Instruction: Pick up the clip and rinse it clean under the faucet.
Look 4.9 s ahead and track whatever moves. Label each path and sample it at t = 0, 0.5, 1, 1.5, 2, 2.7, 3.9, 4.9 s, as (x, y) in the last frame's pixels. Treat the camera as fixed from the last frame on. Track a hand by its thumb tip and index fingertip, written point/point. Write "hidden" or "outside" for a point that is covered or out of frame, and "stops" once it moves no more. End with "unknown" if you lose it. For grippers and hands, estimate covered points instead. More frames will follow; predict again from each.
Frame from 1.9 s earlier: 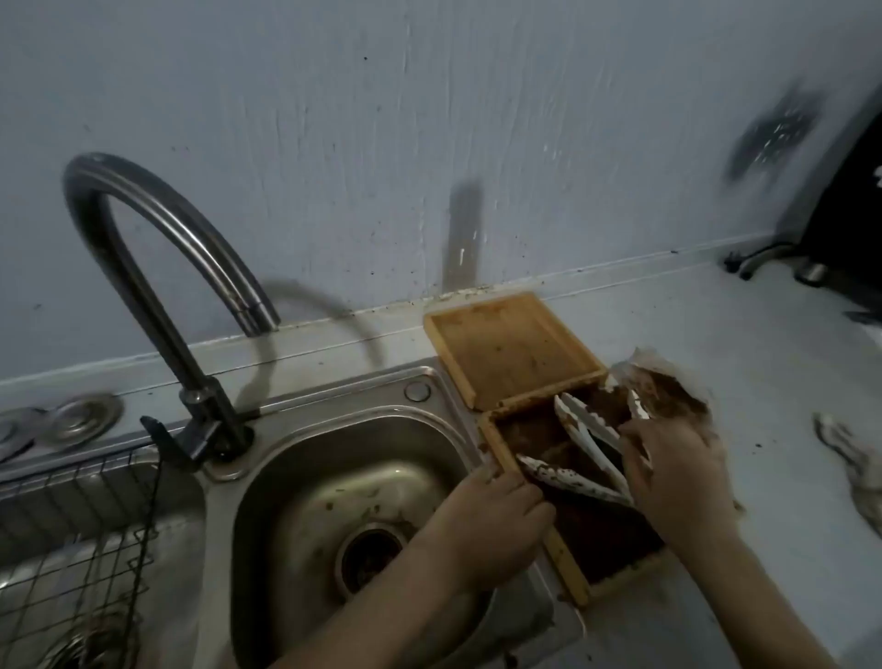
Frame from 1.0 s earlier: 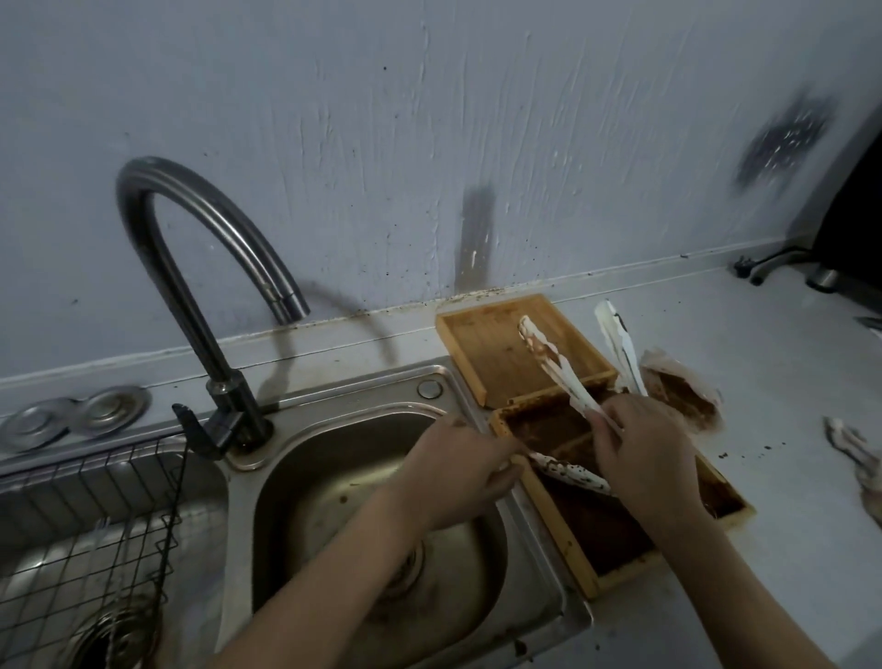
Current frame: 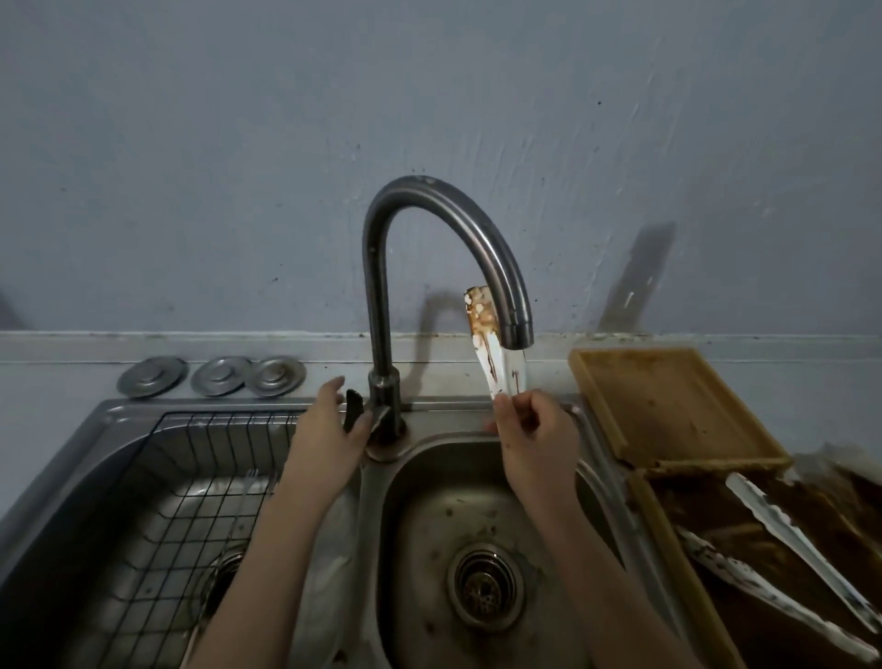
white kitchen tongs: (502, 372) (495, 383) (506, 388) (505, 385) (503, 385) (504, 385) (492, 421) (500, 430)
left hand: (374, 413)/(343, 380) (359, 386)/(355, 408) (351, 398)/(355, 415) (349, 402)/(352, 417) (346, 405)/(350, 422) (346, 407)/(349, 423) (470, 474)/(465, 481) (448, 508)/(467, 476)
right hand: (496, 396)/(496, 412) (491, 407)/(492, 422) (504, 411)/(502, 427) (504, 413)/(503, 426) (504, 413)/(501, 426) (503, 414)/(501, 426) (468, 430)/(464, 439) (470, 446)/(468, 441)

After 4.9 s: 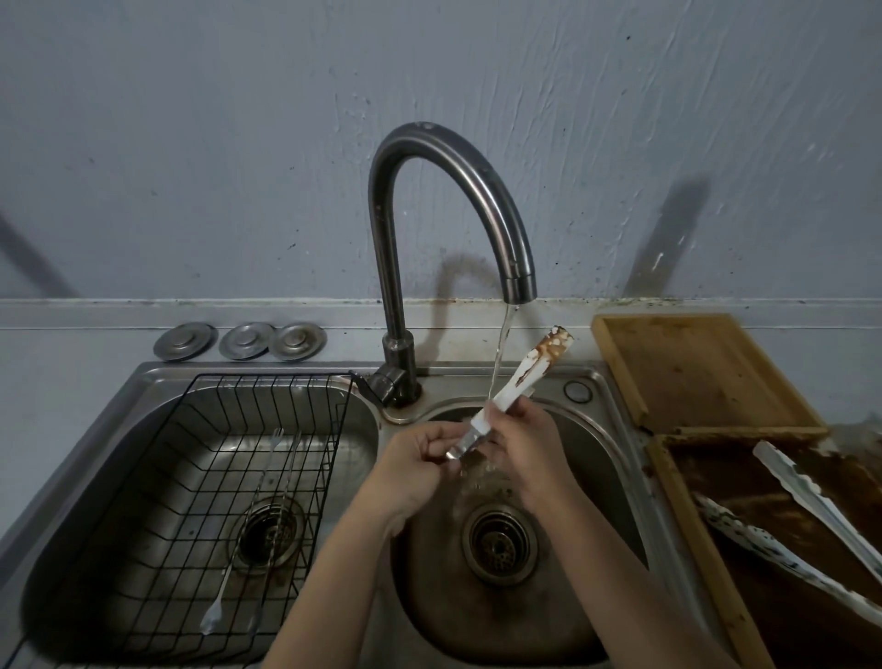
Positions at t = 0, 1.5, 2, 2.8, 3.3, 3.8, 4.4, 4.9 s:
white kitchen tongs: (511, 392) (488, 438) (499, 467) (516, 480) (520, 472) (548, 439) (532, 433) (519, 429)
left hand: (457, 466)/(477, 436) (490, 437)/(505, 450) (465, 441)/(510, 487) (461, 438)/(515, 501) (453, 433)/(499, 493) (464, 403)/(469, 418) (448, 397)/(459, 402) (437, 386)/(439, 374)
right hand: (481, 407)/(479, 403) (499, 434)/(504, 467) (509, 467)/(515, 496) (531, 483)/(548, 513) (539, 494)/(564, 517) (545, 478)/(573, 388) (541, 476)/(549, 415) (495, 472)/(543, 432)

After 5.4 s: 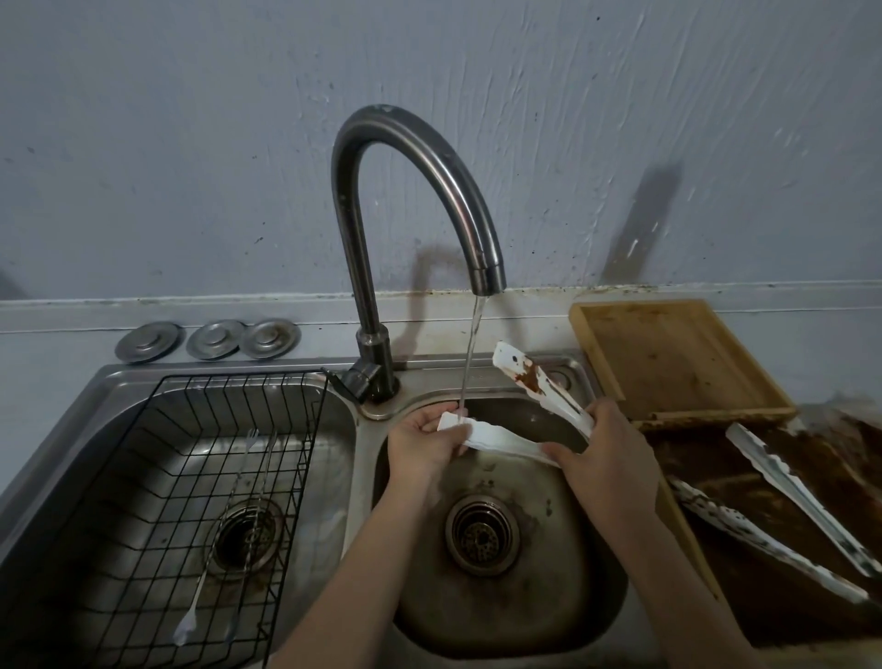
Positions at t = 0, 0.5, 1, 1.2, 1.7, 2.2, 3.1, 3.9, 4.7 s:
white kitchen tongs: (535, 425) (531, 427) (490, 416) (459, 426) (466, 472) (432, 473) (436, 455) (450, 428) (438, 399)
left hand: (471, 429)/(463, 412) (440, 408)/(452, 445) (491, 445)/(484, 431) (477, 432)/(480, 436) (459, 440)/(477, 459) (436, 442)/(455, 467) (429, 441)/(444, 469) (446, 426)/(462, 420) (426, 389)/(448, 387)
right hand: (537, 441)/(575, 419) (534, 445)/(567, 419) (500, 445)/(509, 429) (477, 449)/(473, 437) (447, 420)/(465, 450) (448, 411)/(466, 440) (475, 368)/(471, 399) (434, 407)/(431, 366) (464, 426)/(446, 379)

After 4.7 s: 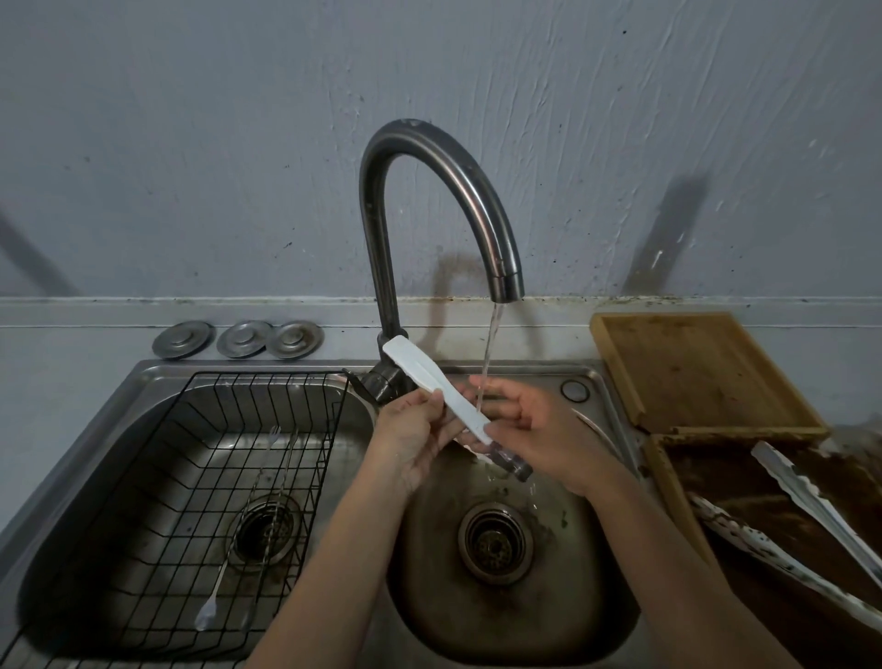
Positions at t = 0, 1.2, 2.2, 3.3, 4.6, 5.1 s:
white kitchen tongs: (455, 403) (523, 457) (506, 439) (467, 404) (461, 415) (481, 403)
left hand: (444, 393)/(465, 392) (415, 411)/(416, 402) (448, 371)/(472, 375) (457, 421)/(481, 426) (384, 381)/(407, 397) (371, 377)/(364, 373)
right hand: (480, 431)/(464, 384) (570, 456)/(555, 471) (526, 420)/(533, 479) (446, 332)/(457, 345) (470, 420)/(480, 442) (494, 383)/(455, 429)

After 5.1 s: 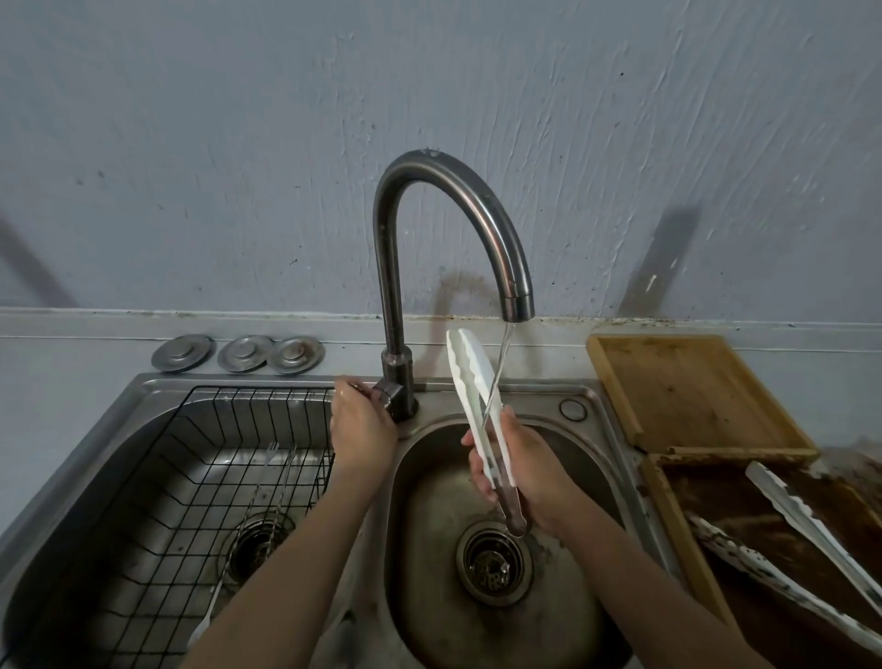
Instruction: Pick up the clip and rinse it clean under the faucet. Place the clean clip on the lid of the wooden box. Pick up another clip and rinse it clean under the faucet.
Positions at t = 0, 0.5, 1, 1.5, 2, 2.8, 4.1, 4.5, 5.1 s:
white kitchen tongs: (485, 421) (488, 422) (514, 534) (531, 554) (664, 380) (661, 389) (668, 395) stops
white kitchen tongs: (802, 559) (802, 559) (802, 559) (802, 559) (802, 559) (802, 559) (811, 542) (711, 441) (530, 425)
left hand: (374, 393)/(368, 389) (377, 405)/(364, 379) (380, 403)/(369, 380) (380, 404)/(370, 385) (527, 432)/(535, 412) (604, 436)/(639, 405) (659, 560)/(719, 555) (589, 458)/(619, 440) (386, 389)/(344, 346)
right hand: (499, 401)/(459, 446) (496, 436)/(500, 456) (501, 514)/(534, 502) (536, 563)/(557, 533) (658, 391)/(686, 375) (655, 396)/(688, 388) (781, 575)/(810, 533) (683, 473)/(720, 437) (518, 427)/(525, 426)

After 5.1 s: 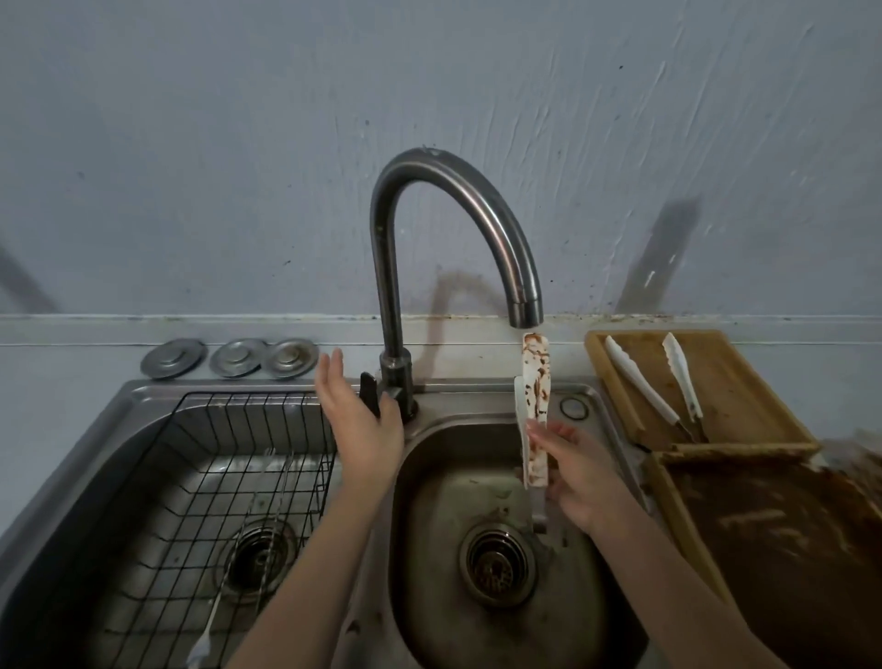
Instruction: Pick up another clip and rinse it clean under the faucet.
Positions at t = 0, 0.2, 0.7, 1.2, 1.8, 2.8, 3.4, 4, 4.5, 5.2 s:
white kitchen tongs: (535, 428) (521, 412) (515, 418) (513, 421) (513, 420) (508, 409) (486, 404) (485, 431) (476, 465) (503, 453)
left hand: (386, 393)/(342, 350) (388, 365)/(392, 366) (370, 371)/(384, 387) (365, 377)/(382, 386) (361, 385)/(381, 386) (469, 456)/(471, 443) (466, 461)/(479, 475) (500, 483)/(512, 500) (489, 462)/(483, 468) (501, 446)/(525, 466)
right hand: (522, 430)/(527, 427) (509, 415)/(511, 413) (500, 413)/(509, 416) (497, 418)/(506, 419) (496, 418)/(507, 419) (485, 418)/(503, 405) (462, 426)/(462, 410) (504, 425)/(463, 438) (492, 452)/(472, 456) (499, 443)/(490, 467)

